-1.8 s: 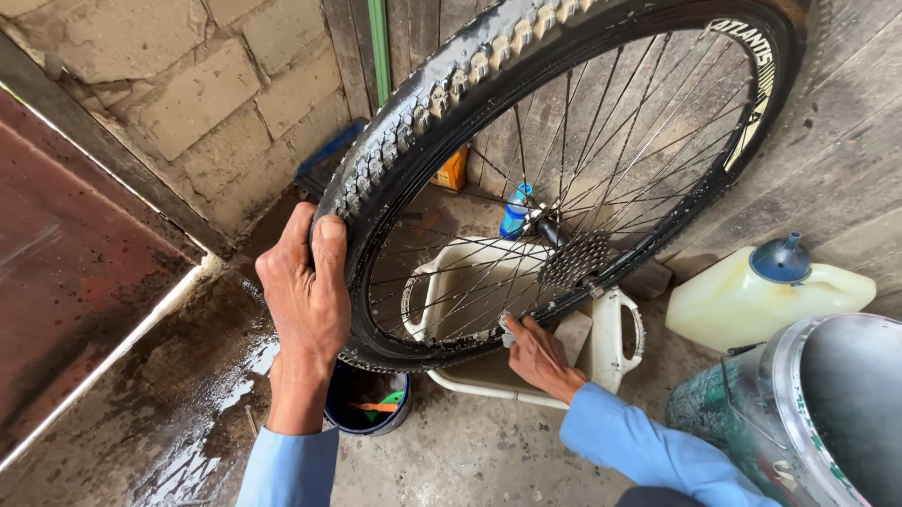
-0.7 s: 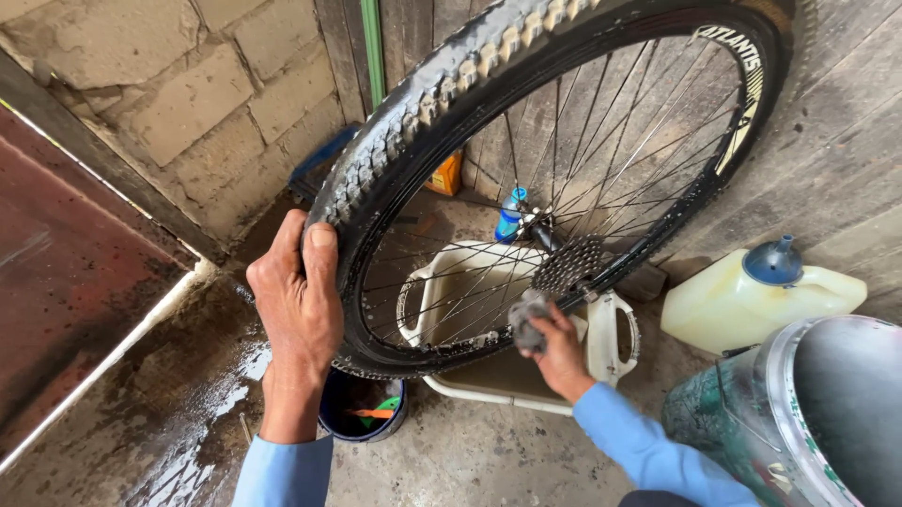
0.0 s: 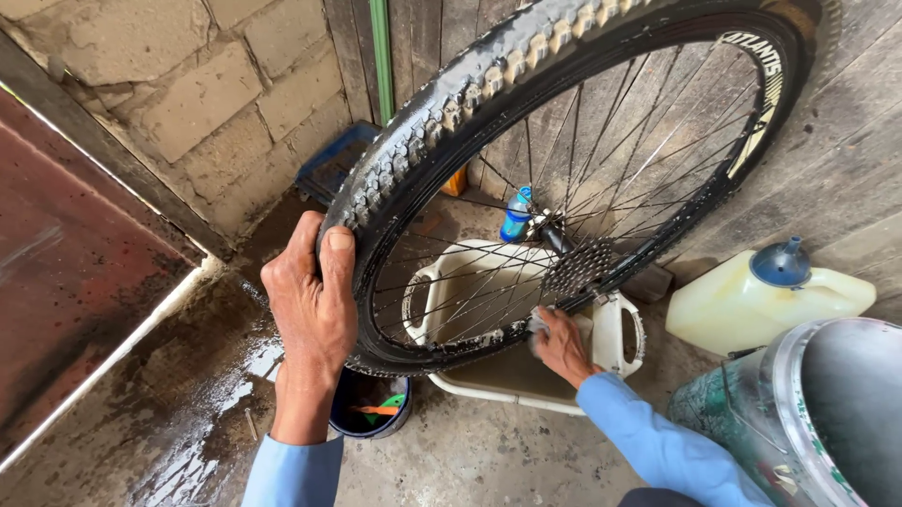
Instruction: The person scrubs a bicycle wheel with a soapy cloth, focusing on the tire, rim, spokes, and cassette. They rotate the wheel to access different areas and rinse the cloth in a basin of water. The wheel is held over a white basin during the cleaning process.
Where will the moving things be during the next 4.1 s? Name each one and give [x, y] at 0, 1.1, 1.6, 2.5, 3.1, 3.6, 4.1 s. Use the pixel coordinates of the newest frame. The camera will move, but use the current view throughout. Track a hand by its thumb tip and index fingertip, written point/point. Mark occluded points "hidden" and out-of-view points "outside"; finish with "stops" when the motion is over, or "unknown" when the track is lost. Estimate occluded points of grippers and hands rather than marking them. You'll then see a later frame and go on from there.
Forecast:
black bicycle wheel with knobby tire: [564, 193] [559, 191] [568, 189] [586, 197] [577, 195] [572, 203] [576, 202]
grey soapy cloth: [538, 325] [558, 325] [513, 331] [501, 331] [527, 335] [546, 326] [564, 321]
left hand: [340, 227]/[332, 260] [333, 227]/[329, 259] [420, 239]/[349, 249] [432, 247]/[352, 235] [432, 236]/[362, 225] [435, 241]/[369, 228] [435, 248]/[375, 223]
right hand: [543, 322]/[541, 295] [551, 319]/[551, 295] [510, 323]/[510, 306] [505, 336]/[501, 315] [525, 331]/[520, 310] [549, 321]/[548, 301] [561, 304]/[571, 312]

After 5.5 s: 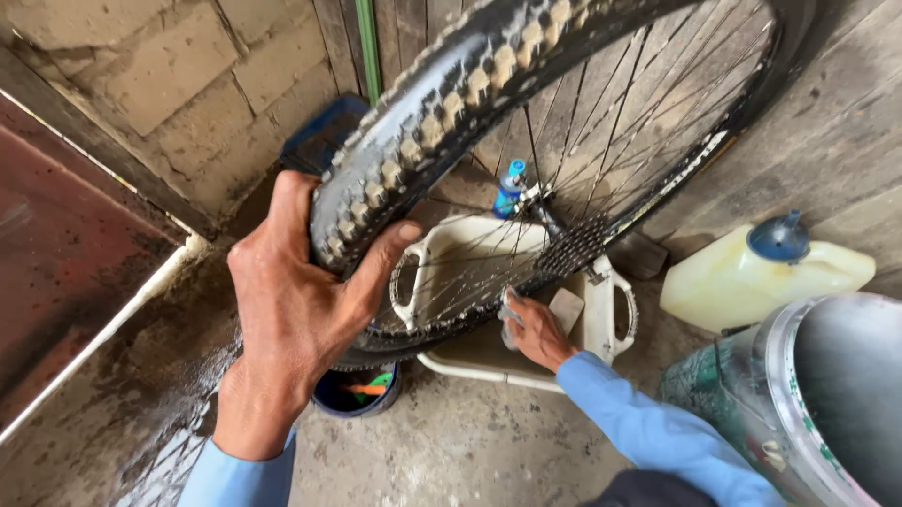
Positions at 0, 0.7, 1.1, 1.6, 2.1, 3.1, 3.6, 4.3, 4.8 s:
black bicycle wheel with knobby tire: [557, 169] [537, 185] [545, 168] [549, 166] [534, 159] [574, 176] [561, 175] [547, 169] [554, 167]
grey soapy cloth: [509, 318] [556, 305] [556, 291] [577, 283] [560, 273] [541, 317] [554, 287] [575, 279] [499, 315]
left hand: [411, 222]/[333, 208] [422, 216]/[340, 192] [425, 224]/[347, 209] [426, 229]/[351, 214] [364, 280]/[316, 272] [448, 258]/[360, 253] [416, 235]/[346, 213] [388, 257]/[317, 229] [447, 156]/[361, 126]
right hand: [512, 316]/[507, 293] [553, 301]/[547, 287] [547, 287]/[548, 267] [566, 275]/[584, 285] [548, 271]/[550, 267] [539, 306]/[542, 284] [548, 286]/[550, 273] [565, 273]/[573, 271] [499, 304]/[499, 294]

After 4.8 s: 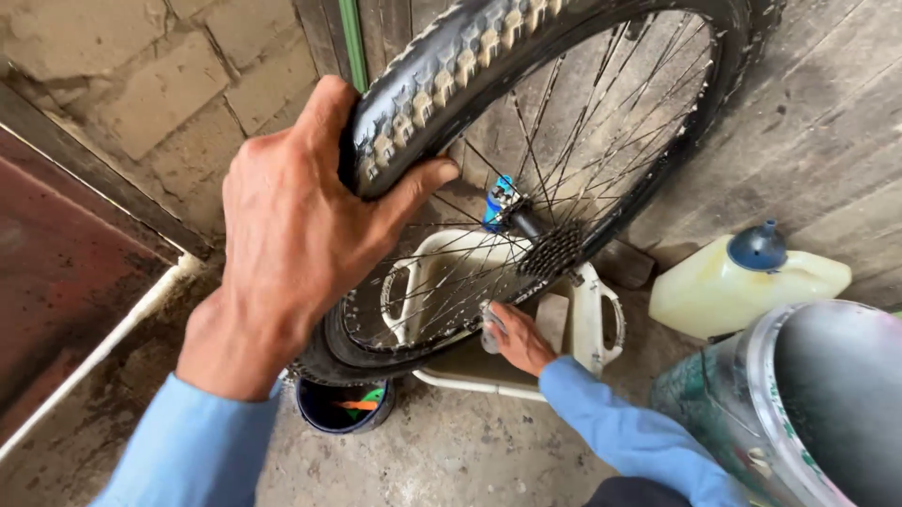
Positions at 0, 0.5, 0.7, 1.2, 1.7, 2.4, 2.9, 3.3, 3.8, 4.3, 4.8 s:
grey soapy cloth: [490, 327] [519, 307] [527, 326] [541, 310] [556, 300] [519, 312] [491, 320] [531, 313] [520, 321] [525, 331] [546, 296]
left hand: [426, 174]/[342, 148] [426, 248]/[339, 196] [400, 245]/[325, 221] [392, 234]/[321, 233] [393, 238]/[318, 230] [361, 298]/[309, 268] [367, 286]/[318, 271] [392, 241]/[310, 229] [396, 244]/[321, 240] [398, 238]/[322, 228] [393, 244]/[316, 241]
right hand: [490, 316]/[490, 306] [521, 317]/[514, 299] [523, 316]/[519, 298] [535, 303]/[531, 289] [551, 287]/[562, 294] [561, 276]/[565, 272] [487, 307]/[487, 304] [526, 317]/[516, 301] [523, 327]/[518, 309] [529, 330]/[521, 314] [545, 299]/[543, 288]

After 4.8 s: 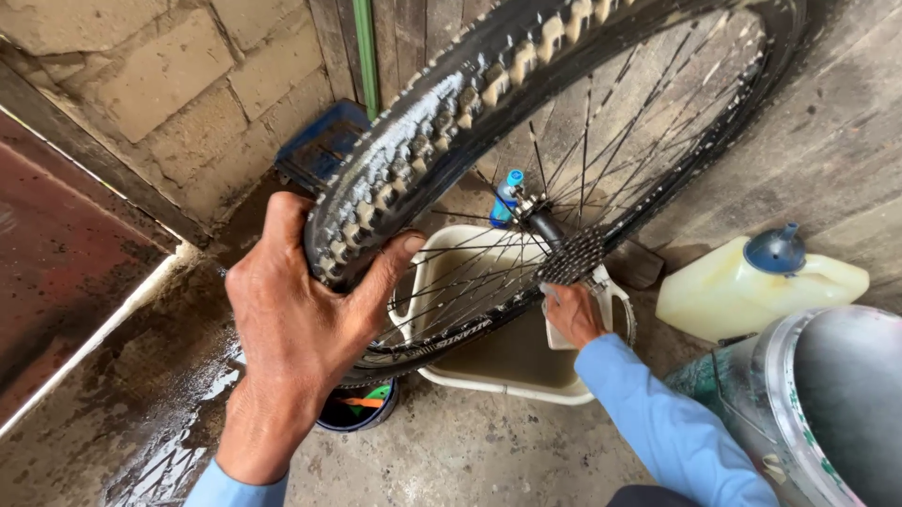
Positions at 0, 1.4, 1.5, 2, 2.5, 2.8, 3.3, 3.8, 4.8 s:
black bicycle wheel with knobby tire: [543, 183] [543, 183] [542, 185] [544, 175] [556, 184] [571, 185] [554, 188] stops
grey soapy cloth: [550, 293] hidden hidden hidden [551, 311] [540, 300] [576, 284] [594, 270] [626, 254]
left hand: [411, 237]/[330, 233] [407, 236]/[327, 234] [399, 243]/[327, 235] [383, 262]/[329, 246] [436, 170]/[355, 157] [460, 189]/[373, 161] [418, 219]/[335, 193] [401, 236]/[322, 214] [409, 235]/[332, 226]
right hand: [549, 295]/[547, 285] [577, 274]/[582, 269] [574, 269]/[581, 265] [533, 282]/[529, 268] [551, 310]/[547, 295] [538, 306]/[538, 294] [558, 287]/[563, 284] [592, 272]/[594, 251] [619, 258]/[624, 236]

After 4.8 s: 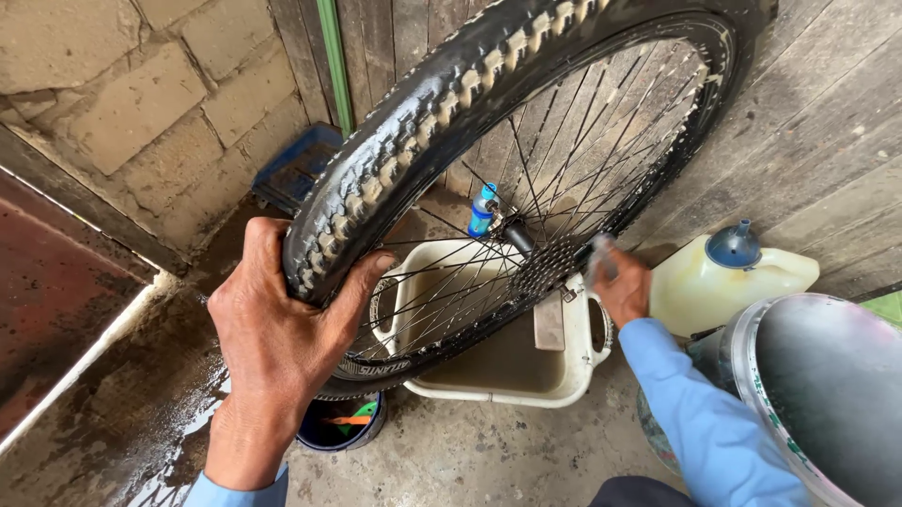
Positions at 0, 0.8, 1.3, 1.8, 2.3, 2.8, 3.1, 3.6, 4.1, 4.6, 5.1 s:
grey soapy cloth: [599, 259] [616, 229] [607, 237] [450, 448] hidden hidden hidden hidden hidden hidden hidden
left hand: [380, 253]/[304, 248] [375, 250]/[300, 246] [375, 247]/[296, 238] [395, 242]/[315, 229] [401, 243]/[321, 233] [385, 243]/[306, 238] [395, 243]/[315, 236] stops
right hand: [593, 263]/[596, 242] [614, 232]/[617, 208] [600, 242]/[614, 209] [464, 431]/[446, 420] [474, 349]/[468, 364] [504, 311]/[483, 316] [523, 331]/[521, 333] [517, 332]/[507, 341] [501, 340]/[498, 344] [490, 317]/[475, 323] [535, 298]/[515, 296]

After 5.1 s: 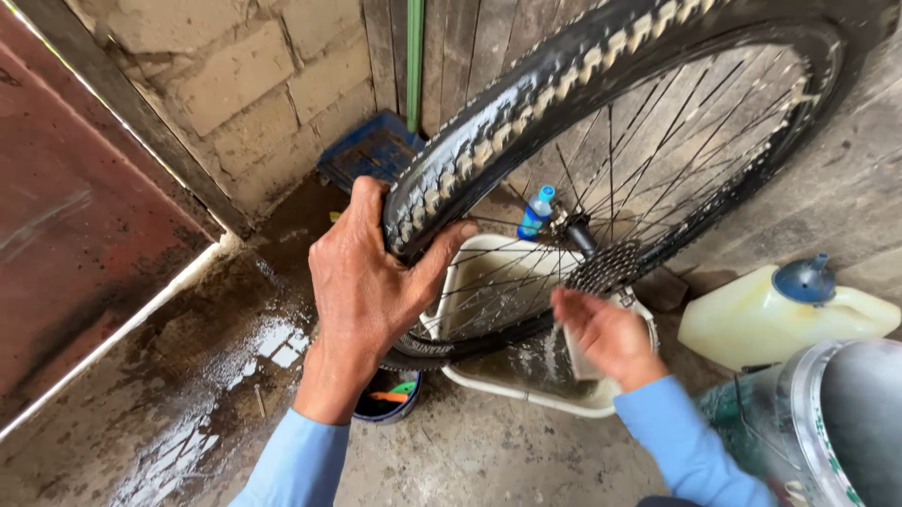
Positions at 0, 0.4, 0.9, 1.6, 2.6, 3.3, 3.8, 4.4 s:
black bicycle wheel with knobby tire: [599, 190] [599, 194] [596, 195] [565, 187] [545, 189] [560, 197] [545, 193] [542, 187]
left hand: [469, 226]/[396, 208] [469, 225]/[396, 206] [456, 234]/[388, 210] [406, 253]/[348, 228] [384, 288]/[336, 251] [400, 271]/[355, 210] [376, 314]/[326, 268] [374, 334]/[350, 301]
right hand: [580, 307]/[559, 303] [551, 348]/[546, 351] [555, 345]/[548, 351] [563, 341]/[552, 346] [569, 338]/[557, 343] [577, 310]/[558, 309] [590, 312]/[567, 314] [596, 306]/[571, 299]

